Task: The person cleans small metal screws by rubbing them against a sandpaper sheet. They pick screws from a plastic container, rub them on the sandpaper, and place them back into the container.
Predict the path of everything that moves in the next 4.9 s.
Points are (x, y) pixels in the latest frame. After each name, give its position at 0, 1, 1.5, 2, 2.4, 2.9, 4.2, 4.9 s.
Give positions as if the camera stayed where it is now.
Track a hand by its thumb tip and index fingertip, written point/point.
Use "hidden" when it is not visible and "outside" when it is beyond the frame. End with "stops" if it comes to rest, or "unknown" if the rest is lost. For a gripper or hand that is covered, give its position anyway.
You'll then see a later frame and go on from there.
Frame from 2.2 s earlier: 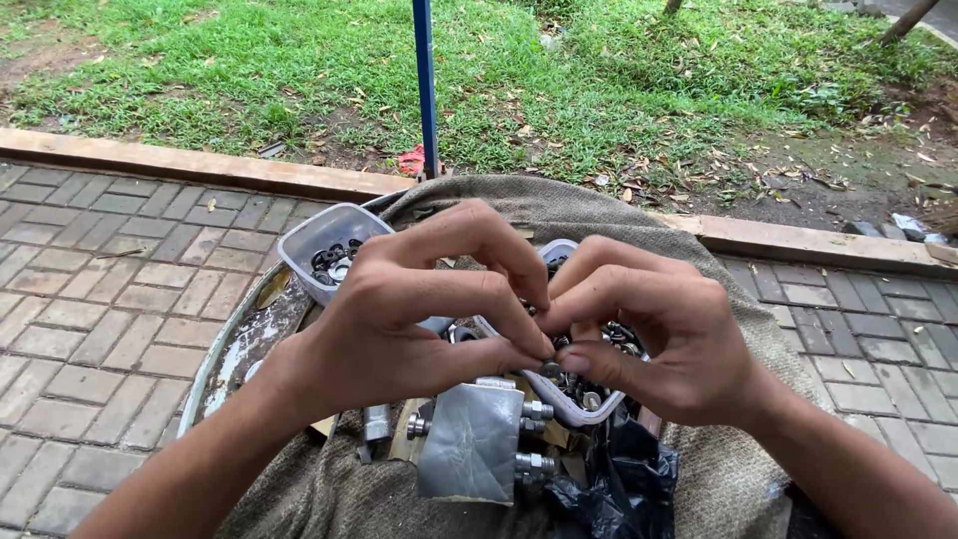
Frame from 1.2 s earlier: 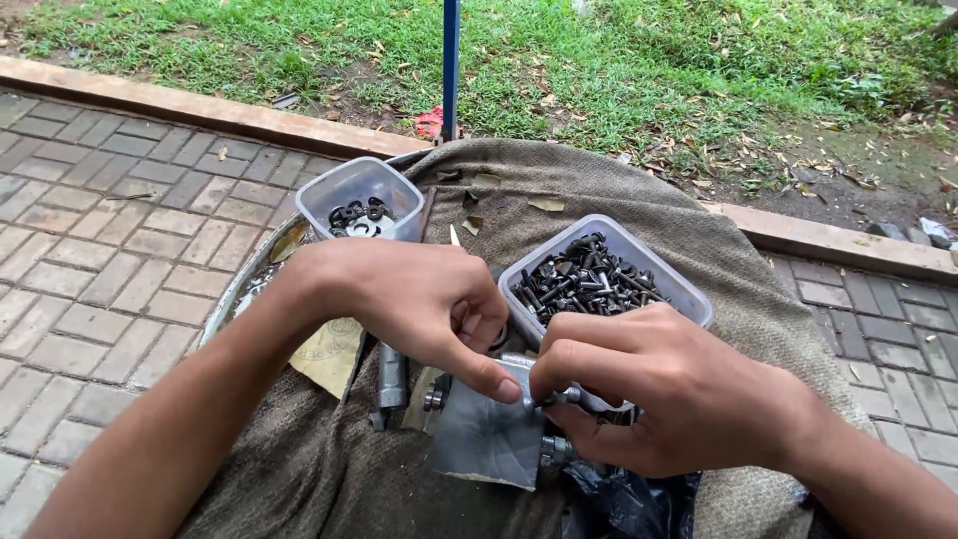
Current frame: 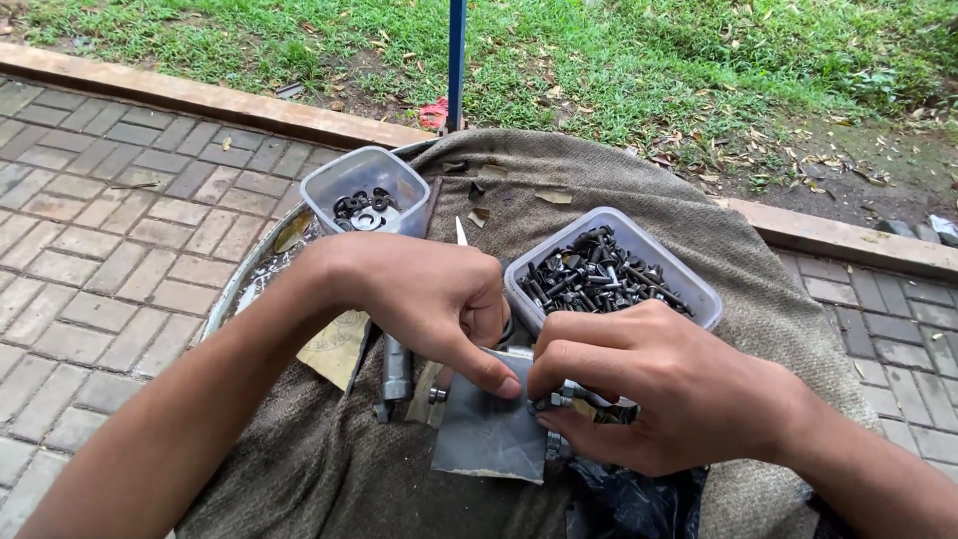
small metal screw: (536, 404) (535, 397) (533, 391) (537, 386) (534, 384) (540, 374) (535, 410) (536, 412)
left hand: (500, 395)/(435, 376) (494, 395)/(437, 380) (504, 398)/(423, 365) (499, 391)/(428, 358) (498, 392)/(429, 365) (503, 393)/(434, 366) (503, 395)/(437, 372) (498, 394)/(437, 378)
right hand: (559, 415)/(544, 397) (554, 406)/(538, 391) (553, 401)/(541, 386) (549, 403)/(545, 383) (548, 395)/(547, 381) (555, 387)/(555, 377) (546, 420)/(540, 409) (547, 424)/(532, 411)

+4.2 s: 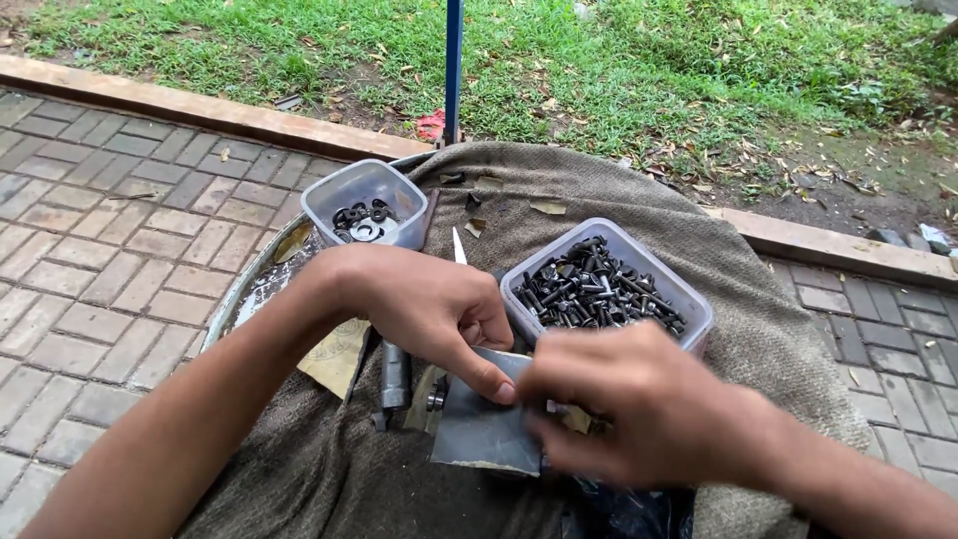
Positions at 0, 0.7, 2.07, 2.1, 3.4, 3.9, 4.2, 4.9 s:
small metal screw: (531, 410) (532, 413) (528, 420) (529, 420) (536, 385) (533, 400) (538, 374) (531, 435)
right hand: (542, 421)/(536, 410) (543, 424)/(528, 412) (543, 441)/(529, 414) (542, 442)/(530, 413) (540, 403)/(546, 401) (543, 417)/(540, 407) (539, 392)/(544, 386) (536, 455)/(534, 441)

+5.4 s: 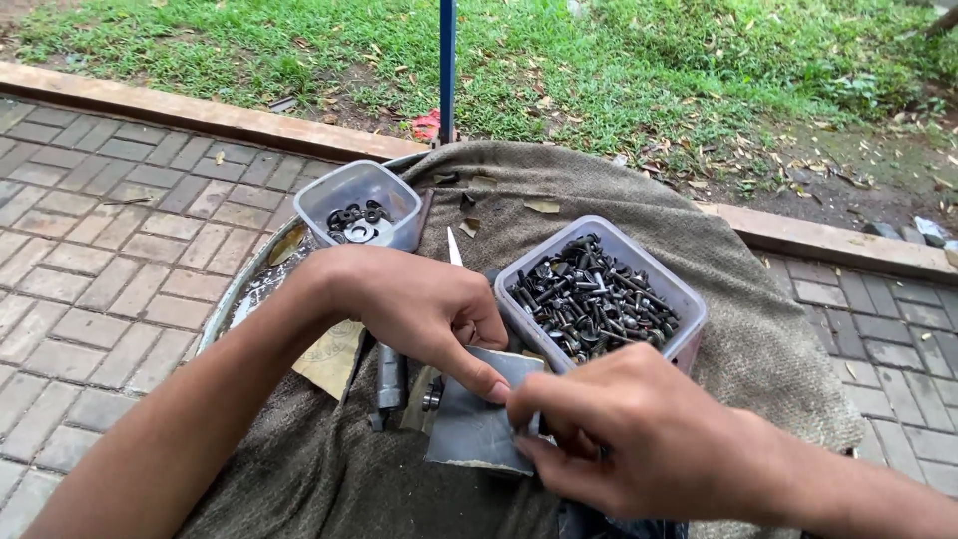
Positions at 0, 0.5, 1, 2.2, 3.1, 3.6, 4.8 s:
small metal screw: (525, 427) (527, 399) (527, 370) (533, 376) (527, 433) (532, 402) (527, 424)
right hand: (527, 446)/(529, 436) (531, 416)/(528, 413) (537, 388)/(534, 380) (540, 393)/(545, 390) (533, 451)/(533, 441) (536, 417)/(534, 413) (537, 443)/(538, 436)

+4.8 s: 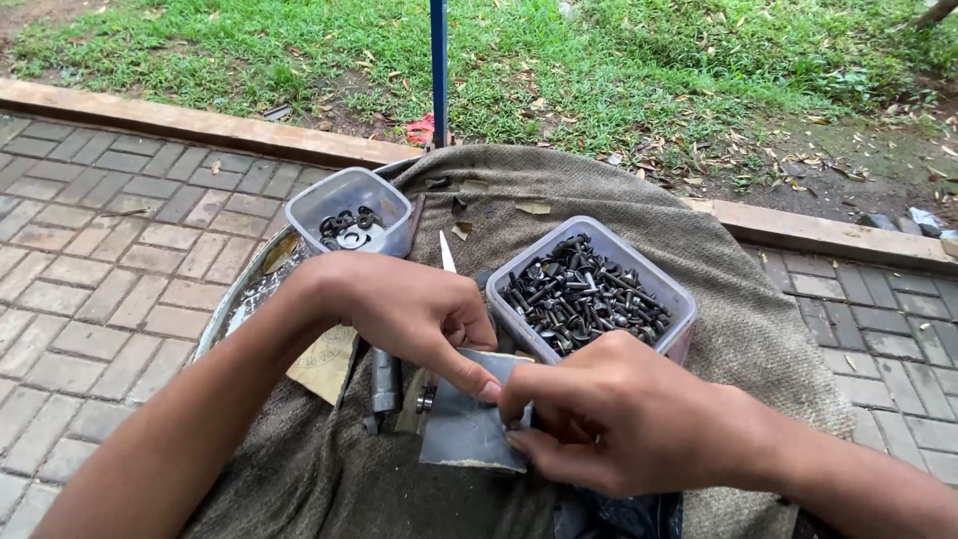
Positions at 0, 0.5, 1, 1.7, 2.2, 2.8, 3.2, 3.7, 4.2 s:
small metal screw: (515, 424) (522, 416) (521, 379) (520, 389) (521, 408) (523, 378) (520, 412) (519, 377) (509, 400)
right hand: (526, 442)/(526, 435) (521, 434)/(525, 430) (529, 399)/(534, 396) (525, 405)/(536, 406) (526, 427)/(529, 423) (528, 397)/(539, 393) (517, 431)/(528, 425) (527, 392)/(535, 392) (530, 414)/(518, 402)

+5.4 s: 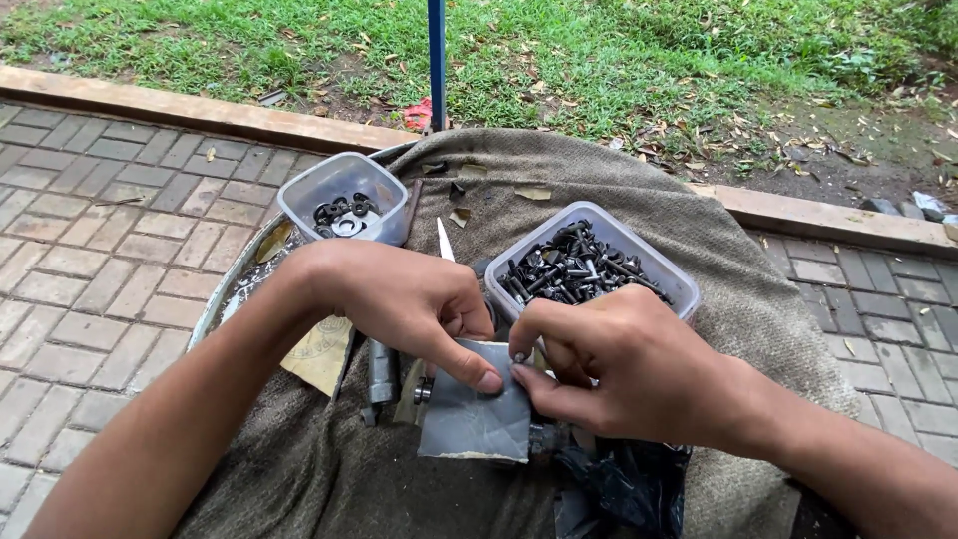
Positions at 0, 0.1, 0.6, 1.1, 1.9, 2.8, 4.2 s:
small metal screw: (519, 358) (517, 404) (517, 375) (522, 356) (520, 353) (518, 404) (516, 401)
right hand: (526, 380)/(525, 368) (517, 424)/(515, 413) (522, 388)/(527, 390) (528, 372)/(537, 372) (528, 369)/(532, 366) (523, 421)/(526, 418) (516, 419)/(527, 417)

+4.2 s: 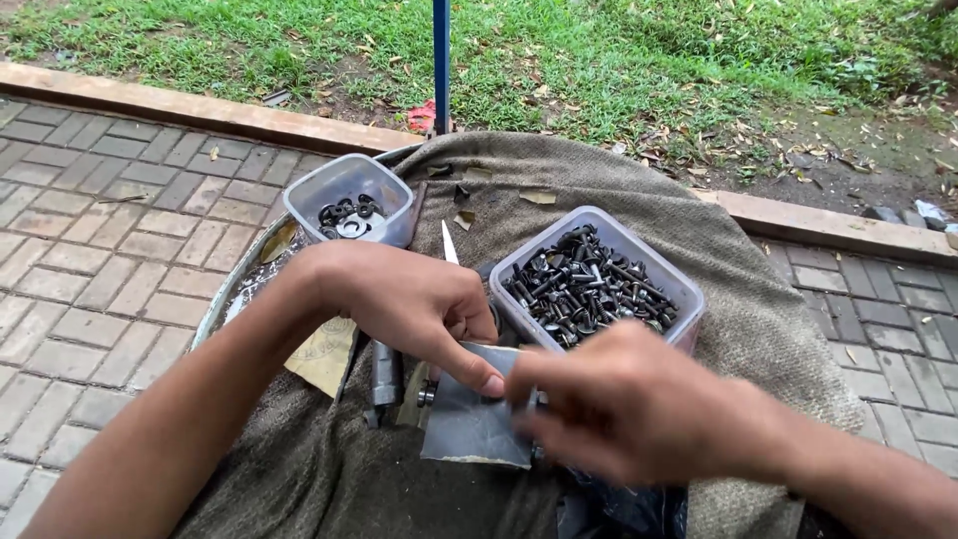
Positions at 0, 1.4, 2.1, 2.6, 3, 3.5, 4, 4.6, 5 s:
small metal screw: (522, 407) (524, 356) (518, 415) (571, 305) (587, 288) stops
left hand: (487, 392)/(430, 384) (487, 394)/(417, 380) (484, 393)/(421, 383) (513, 402)/(432, 363) (572, 333)/(578, 249) (567, 306)/(582, 285) (570, 303)/(583, 275) (573, 309)/(578, 284) (574, 309)/(579, 291)
right hand: (522, 425)/(534, 424) (535, 377)/(534, 370) (522, 431)/(530, 436) (589, 292)/(569, 301) (601, 269)/(573, 291) (590, 287)/(571, 301) (580, 305)/(561, 291) (605, 297)/(591, 287) (598, 298)/(597, 282)

